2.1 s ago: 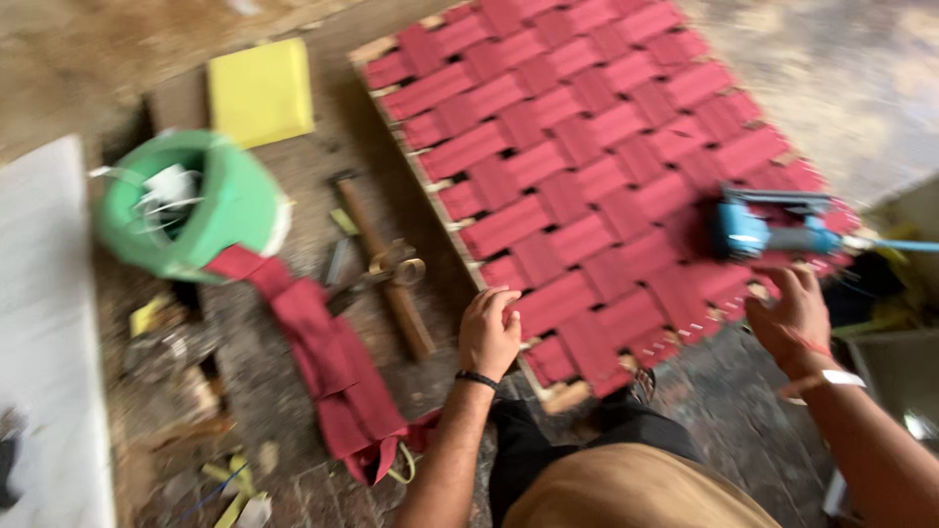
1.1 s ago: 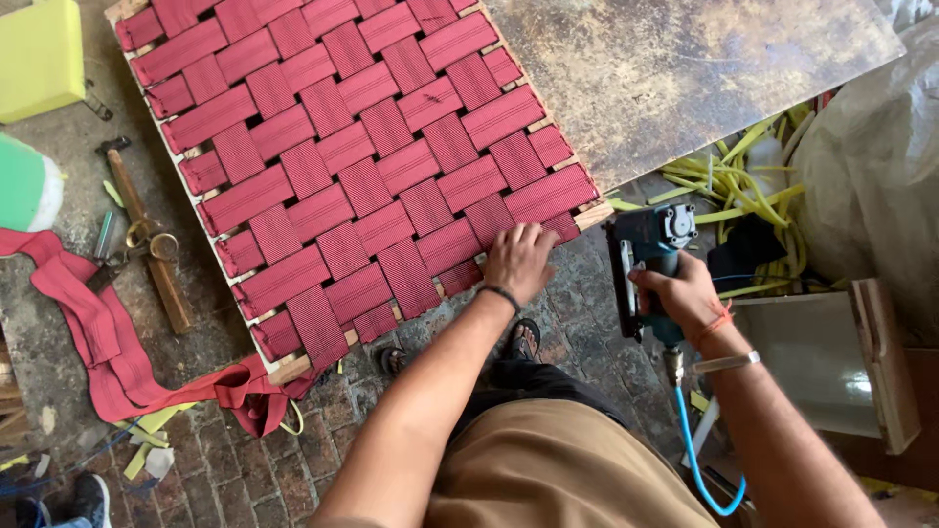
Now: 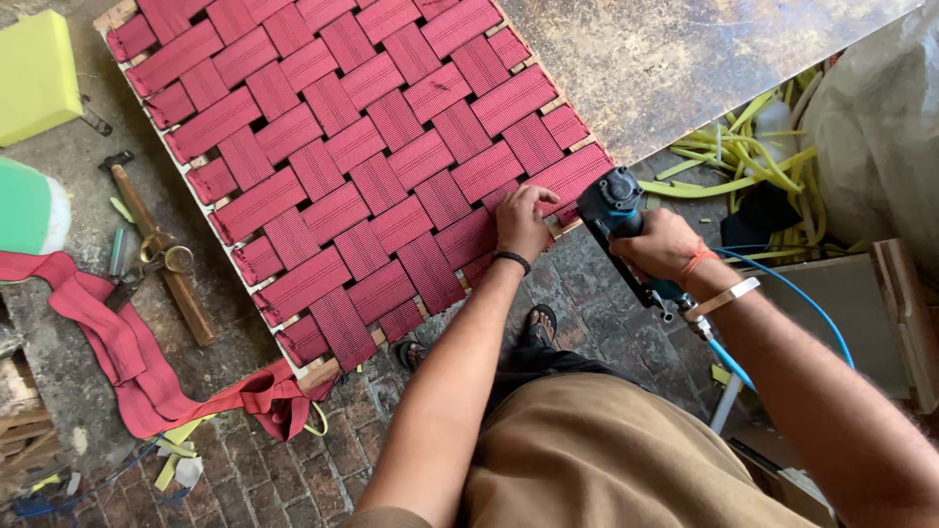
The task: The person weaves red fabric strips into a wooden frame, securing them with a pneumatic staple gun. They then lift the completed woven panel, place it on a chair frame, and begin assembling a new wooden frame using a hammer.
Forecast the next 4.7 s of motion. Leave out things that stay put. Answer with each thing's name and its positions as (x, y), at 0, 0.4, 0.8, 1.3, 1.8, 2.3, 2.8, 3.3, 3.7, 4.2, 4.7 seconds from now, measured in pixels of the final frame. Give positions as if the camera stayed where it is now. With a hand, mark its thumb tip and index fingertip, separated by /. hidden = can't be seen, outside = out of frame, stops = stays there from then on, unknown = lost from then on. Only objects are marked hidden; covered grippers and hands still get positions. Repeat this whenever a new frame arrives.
blue pneumatic staple gun: (628, 235) (619, 245) (599, 254) (584, 257) (566, 292) (547, 282) (521, 288) (512, 311) (511, 311) (496, 324) (488, 330)
left hand: (540, 209)/(549, 204) (534, 255)/(525, 246) (521, 235)/(518, 235) (471, 260)/(474, 254) (491, 274)/(479, 271) (482, 265)/(476, 254) (440, 312)/(431, 292) (459, 294)/(443, 297) (457, 293)/(441, 295) (414, 302)/(414, 298) (421, 340)/(406, 323)
right hand: (611, 247)/(633, 262) (599, 256)/(619, 274) (581, 266)/(598, 276) (564, 272)/(581, 280) (549, 303)/(560, 311) (532, 295)/(552, 311) (511, 305)/(528, 311) (497, 325)/(511, 330) (494, 324)/(506, 330) (483, 337)/(495, 341) (475, 340)/(491, 352)

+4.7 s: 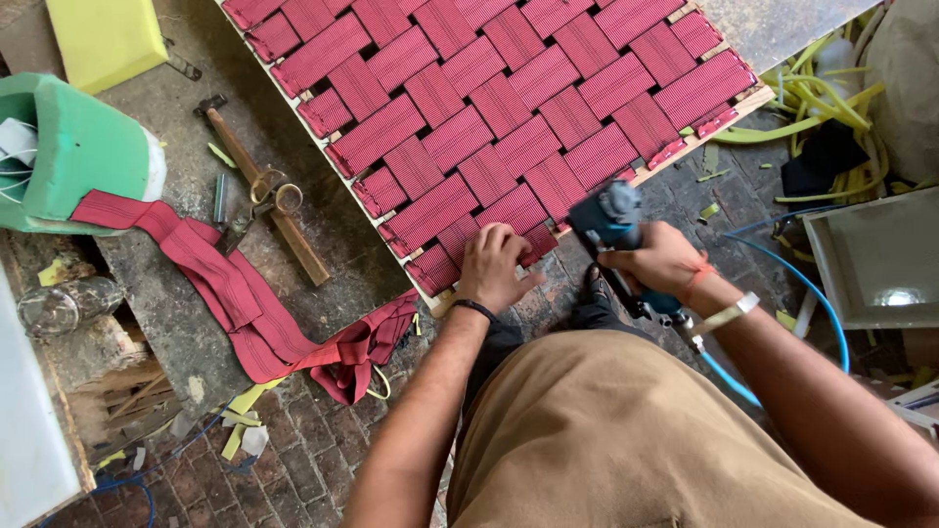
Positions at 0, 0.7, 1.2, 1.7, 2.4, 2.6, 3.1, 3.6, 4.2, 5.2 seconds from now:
wooden panel with woven red webbing: (477, 70) (477, 70) (477, 70) (477, 70) (477, 70) (477, 70) (456, 53) (467, 24) outside outside
blue pneumatic staple gun: (621, 246) (589, 254) (556, 276) (539, 295) (492, 307) (519, 293) (653, 245) (811, 11) outside outside
left hand: (535, 269)/(520, 252) (521, 245)/(512, 246) (491, 288)/(477, 273) (492, 276)/(474, 275) (425, 276)/(431, 273) (419, 273)/(425, 269) (482, 219)/(480, 203) (607, 143)/(565, 97) (559, 146)/(515, 108) (493, 115)/(435, 43)
right hand: (605, 258)/(622, 270) (583, 271)/(594, 273) (561, 291)/(579, 292) (548, 310)/(574, 324) (517, 317)/(531, 318) (535, 304)/(560, 314) (640, 261)/(657, 266) (771, 81)/(779, 45) (644, 3)/outside (501, 113)/(448, 38)

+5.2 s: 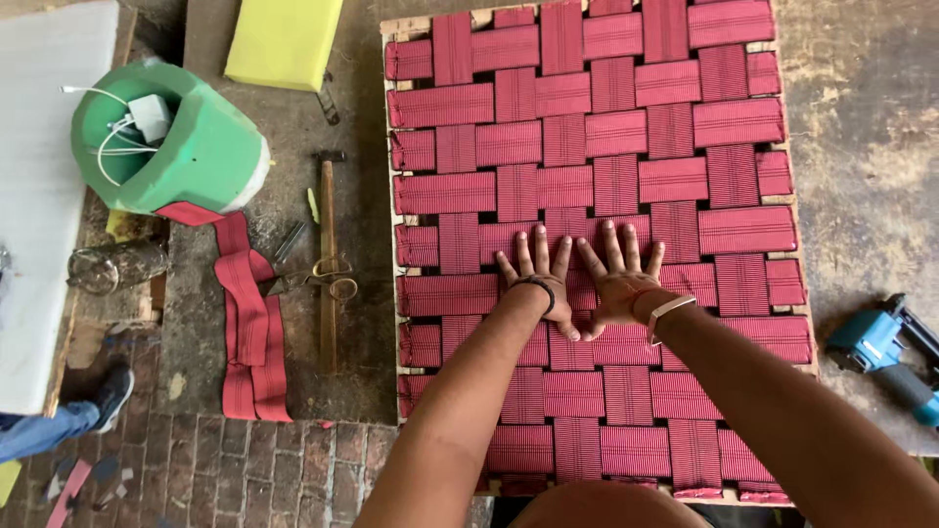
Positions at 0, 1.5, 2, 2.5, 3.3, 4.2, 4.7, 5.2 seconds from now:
wooden panel with woven red webbing: (590, 220) (590, 220) (580, 230) (549, 325) (522, 311) outside outside outside
left hand: (576, 343)/(565, 236) (589, 404)/(539, 371) (601, 407)/(590, 393) (493, 477)/(493, 478) (488, 511)/(479, 516) outside outside outside
right hand: (584, 343)/(580, 238) (584, 298)/(577, 246) (585, 292)/(582, 241) (553, 394)/(540, 344) (517, 319)/(505, 259) outside/(314, 513) outside outside

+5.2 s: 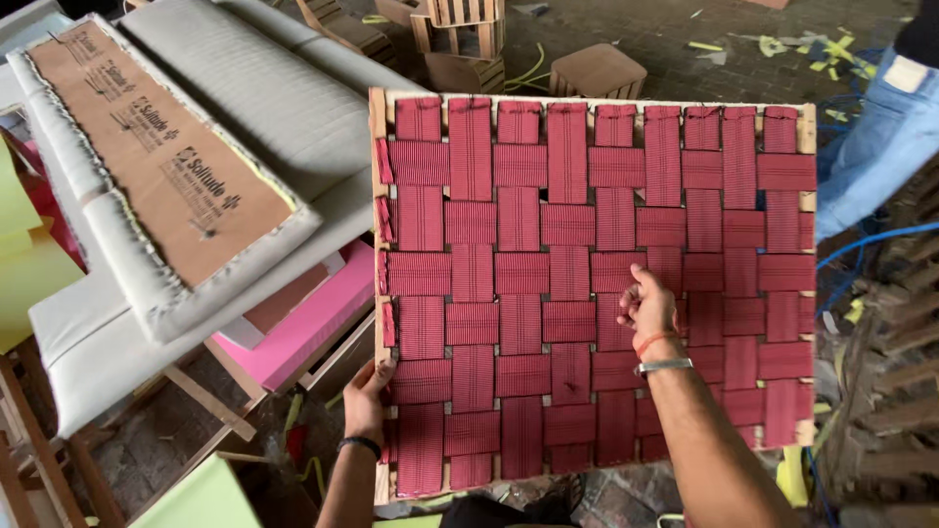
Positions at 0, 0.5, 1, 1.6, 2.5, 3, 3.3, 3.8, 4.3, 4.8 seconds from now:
wooden panel with woven red webbing: (602, 286) (601, 175) (652, 67) outside outside outside outside outside outside outside
left hand: (387, 364)/(385, 358) (463, 233)/(447, 230) (544, 105)/(530, 111) (592, 23)/(583, 39) outside outside outside outside outside outside
right hand: (637, 267)/(628, 295) (650, 148)/(643, 152) (702, 28)/(695, 40) outside outside outside outside outside outside outside

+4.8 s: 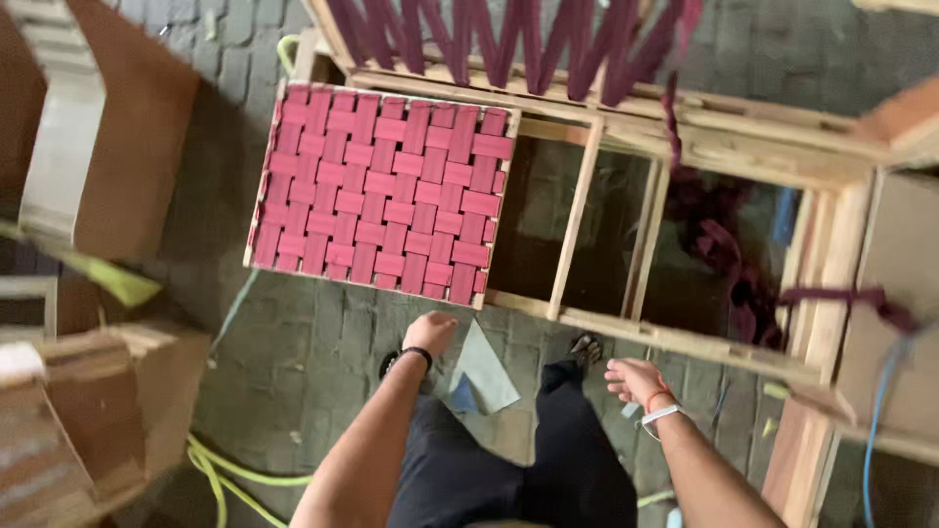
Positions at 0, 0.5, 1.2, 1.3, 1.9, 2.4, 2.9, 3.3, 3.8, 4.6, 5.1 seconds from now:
bare rectangular wooden frame: (712, 257) (712, 257) (671, 247) (685, 254) (714, 298) (701, 316) (699, 364) (710, 373) (753, 407) (706, 304) (576, 267)
left hand: (455, 327)/(450, 328) (513, 309)/(502, 300) (489, 283)/(478, 241) (487, 282)/(478, 242) (481, 283)/(471, 245) (546, 324)/(550, 323) (592, 324)/(586, 347) (613, 333)/(595, 350) (678, 348)/(639, 342) (561, 367)/(533, 385) (447, 330)/(430, 361)
right hand: (608, 362)/(605, 364) (599, 271)/(595, 283) (560, 229)/(558, 235) (563, 240)/(560, 244) (573, 263)/(570, 270) (612, 329)/(594, 329) (640, 414)/(627, 429) (676, 424)/(660, 439) (754, 485)/(721, 494) (740, 413)/(735, 434) (614, 333)/(618, 305)

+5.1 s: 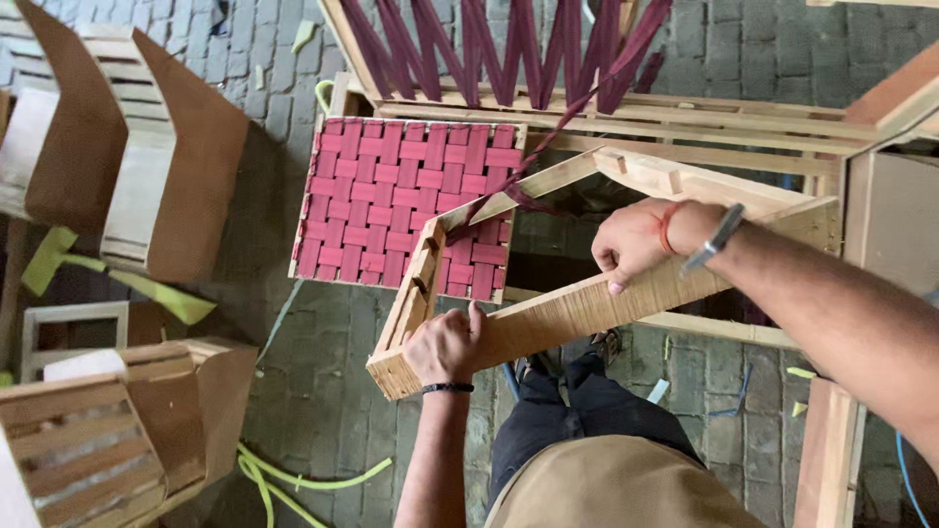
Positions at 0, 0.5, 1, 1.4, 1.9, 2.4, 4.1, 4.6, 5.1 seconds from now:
bare rectangular wooden frame: (580, 249) (542, 270) (606, 398) outside outside outside (589, 150) (571, 166) (556, 180)
tangled bundle of maroon webbing: (712, 253) (712, 253) (712, 253) (712, 253) (712, 253) (712, 253) (712, 253) (712, 253) (669, 324)
left hand: (472, 303)/(459, 332) (420, 278)/(411, 302) (470, 404)/(457, 427) outside outside outside (584, 186)/(579, 132) unknown
right hand: (613, 294)/(616, 274) (588, 303)/(629, 310) (670, 432)/(716, 433) outside outside outside (730, 279)/(758, 266) (721, 221)/(759, 235) (701, 303)/(697, 301)

